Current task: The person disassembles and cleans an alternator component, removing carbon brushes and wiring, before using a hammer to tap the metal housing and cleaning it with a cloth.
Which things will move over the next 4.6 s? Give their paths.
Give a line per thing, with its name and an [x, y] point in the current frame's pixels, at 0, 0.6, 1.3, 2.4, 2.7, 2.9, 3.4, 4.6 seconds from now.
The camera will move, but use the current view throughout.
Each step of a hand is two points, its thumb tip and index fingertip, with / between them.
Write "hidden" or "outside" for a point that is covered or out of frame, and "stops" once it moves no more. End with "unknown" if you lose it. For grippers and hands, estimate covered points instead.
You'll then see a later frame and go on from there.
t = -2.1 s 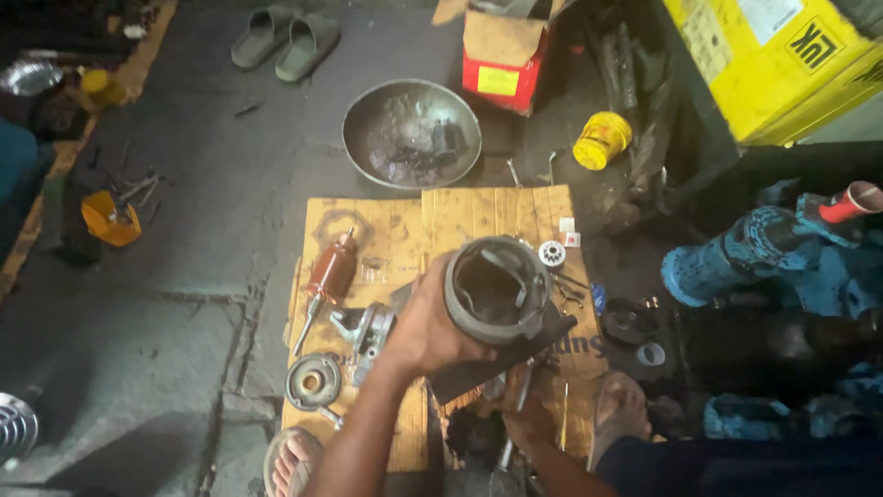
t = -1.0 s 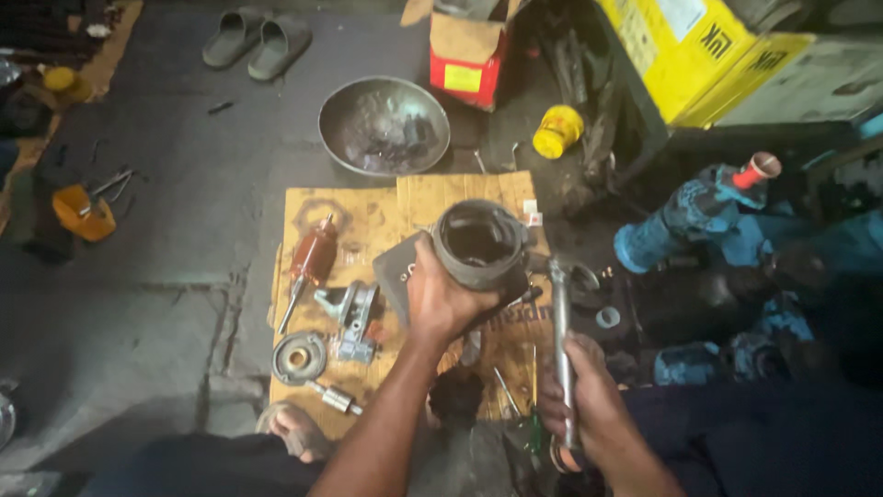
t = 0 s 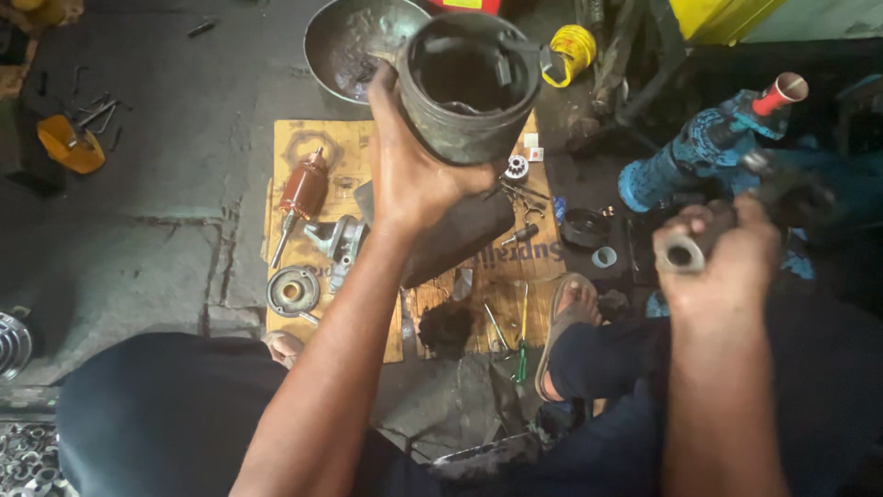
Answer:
cylindrical metal motor housing: [466, 90] [451, 88] [453, 76] [467, 72] [467, 80] [446, 62] [418, 90] [503, 192]
steel claw hammer: [731, 221] [715, 201] [629, 170] [714, 158] [607, 160] [721, 182] [658, 190] [590, 173]
left hand: [492, 160]/[394, 52] [480, 155]/[377, 62] [493, 153]/[380, 57] [500, 145]/[389, 42] [509, 148]/[406, 48] [494, 125]/[371, 53] [469, 124]/[365, 63] [534, 191]/[488, 141]
right hand: [742, 189]/[712, 203] [699, 188]/[680, 199] [623, 211]/[622, 218] [705, 170]/[697, 182] [613, 213]/[613, 208] [697, 172]/[693, 180] [616, 215]/[618, 217] [524, 250]/[565, 196]

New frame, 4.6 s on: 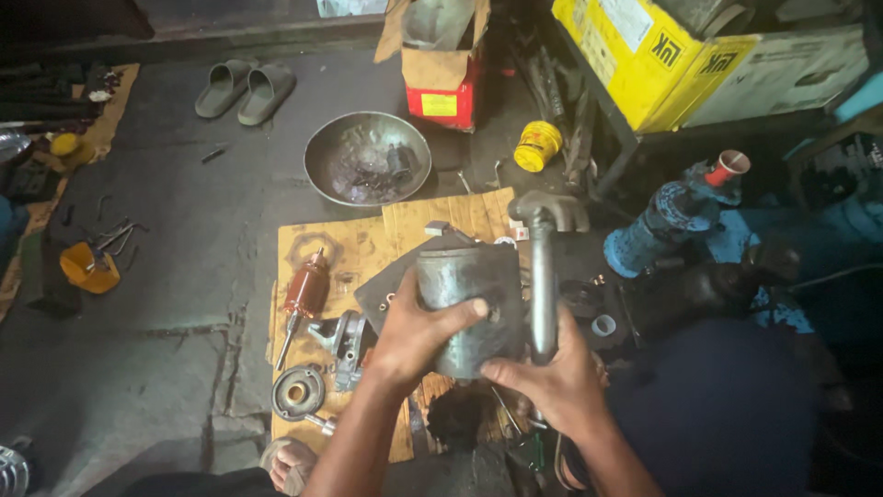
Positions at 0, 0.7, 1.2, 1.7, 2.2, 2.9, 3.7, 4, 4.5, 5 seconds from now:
cylindrical metal motor housing: [462, 309] [427, 261] [411, 258] [395, 235] [378, 225] [405, 231] [427, 233] [395, 235] [412, 259] [413, 261]
steel claw hammer: [542, 283] [618, 262] [571, 304] [564, 316] [523, 346] [681, 315] [687, 289] [535, 309] [497, 323] [538, 323]
left hand: [486, 311]/[448, 259] [466, 309]/[388, 239] [470, 304]/[344, 230] [458, 276]/[328, 190] [448, 264]/[314, 184] [456, 280]/[350, 192] [470, 286]/[354, 195] [461, 279]/[354, 199] [361, 250]/[425, 226] [356, 253]/[420, 227]
right hand: [489, 362]/[523, 305] [615, 311]/[583, 310] [598, 332]/[577, 348] [588, 330]/[573, 336] [567, 341]/[555, 339] [674, 289]/[654, 298] [676, 273]/[655, 287] [540, 342]/[531, 348] [509, 362]/[517, 359] [597, 364]/[547, 368]

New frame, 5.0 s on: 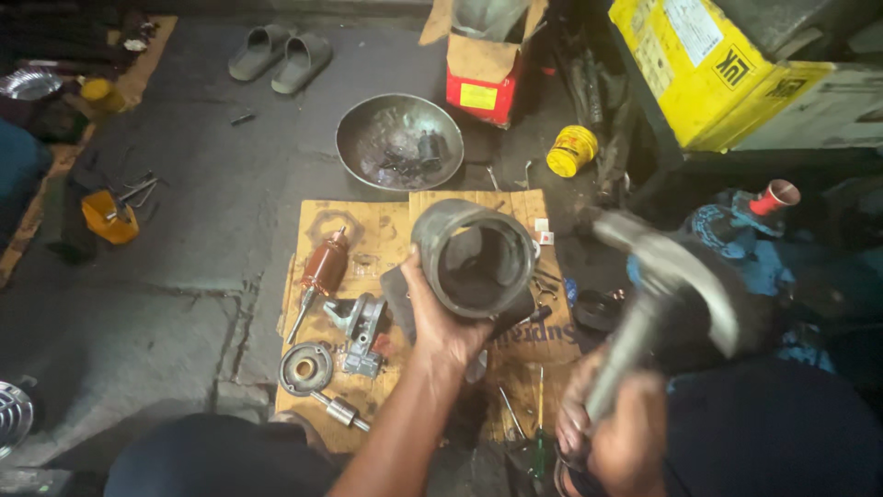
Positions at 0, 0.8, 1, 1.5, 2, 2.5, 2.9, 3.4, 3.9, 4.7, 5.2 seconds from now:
cylindrical metal motor housing: [473, 258] [473, 262] [469, 248] [436, 222] [491, 268] [483, 269] stops
steel claw hammer: [637, 331] [639, 395] [530, 351] [637, 345] [671, 344] [568, 405] [520, 420] [506, 442] stops
dark cleaning rag: [466, 414] [466, 414] [466, 414] [466, 414] [466, 414] [466, 414] [466, 414] [449, 438] [442, 291] [579, 262] [489, 202]
left hand: [410, 244]/[473, 226] [413, 245]/[474, 224] [410, 240]/[469, 222] [470, 235]/[387, 212] [513, 313]/[458, 247] [401, 275]/[357, 225] [380, 232]/[337, 194] [294, 260]/[402, 220] [463, 329]/[439, 272] [492, 346]/[476, 331] [473, 297]/[480, 297]
right hand: [653, 382]/[595, 381] [596, 371]/[551, 379] [543, 367]/[530, 378] [641, 381]/[593, 387] [665, 379]/[605, 371] [568, 393]/[563, 395] [523, 439]/[533, 420] [478, 462]/[477, 436] [524, 350]/[511, 319] [576, 274]/[586, 246] [505, 304]/[499, 274]

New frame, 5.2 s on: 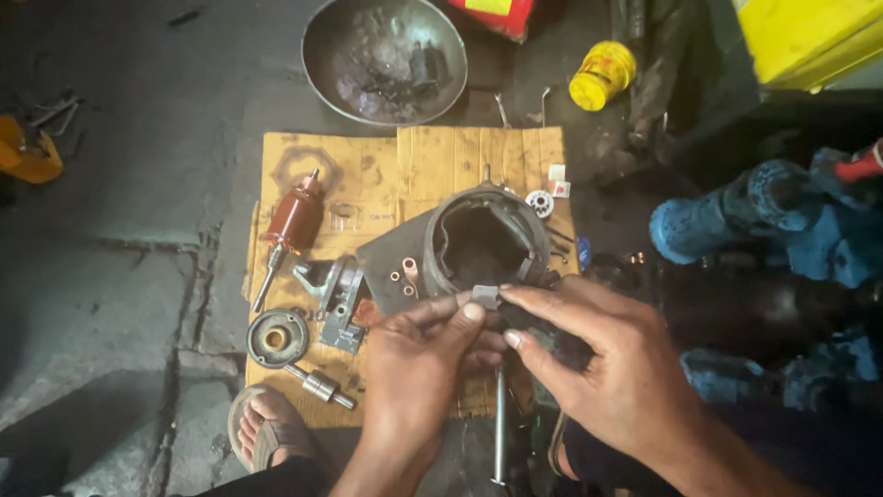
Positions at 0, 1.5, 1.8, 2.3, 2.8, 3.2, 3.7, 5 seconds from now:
cylindrical metal motor housing: [484, 248] [484, 248] [484, 248] [484, 248] [484, 248] [484, 248] [478, 256] [477, 202]
dark cleaning rag: [555, 338] [520, 267] [507, 253] [500, 251] [507, 206] [628, 207] [634, 289] [559, 214]
left hand: [475, 309]/[485, 302] [514, 316]/[507, 293] [487, 312]/[479, 272] [484, 313]/[484, 277] [482, 321]/[481, 280] [486, 320]/[486, 285] [424, 264]/[424, 241] [489, 271]/[487, 232]
right hand: [523, 338]/[517, 292] [537, 360]/[528, 298] [524, 367]/[508, 285] [517, 364]/[499, 278] [489, 287]/[512, 271] [607, 201]/[611, 197] [536, 294]/[555, 272] [531, 265]/[513, 262]

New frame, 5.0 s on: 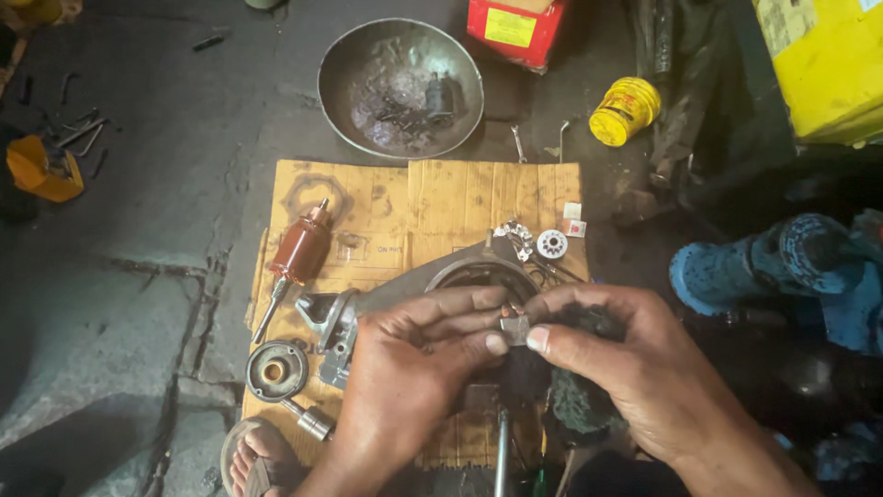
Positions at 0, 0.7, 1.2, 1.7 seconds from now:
dark cleaning rag: [577, 380] [583, 378] [607, 339] [577, 386]
left hand: [497, 342]/[498, 296] [500, 330]/[501, 297] [505, 331]/[509, 311] [453, 322]/[464, 268]
right hand: [544, 340]/[525, 331] [543, 335]/[525, 324] [568, 318]/[560, 299] [532, 365]/[505, 316]

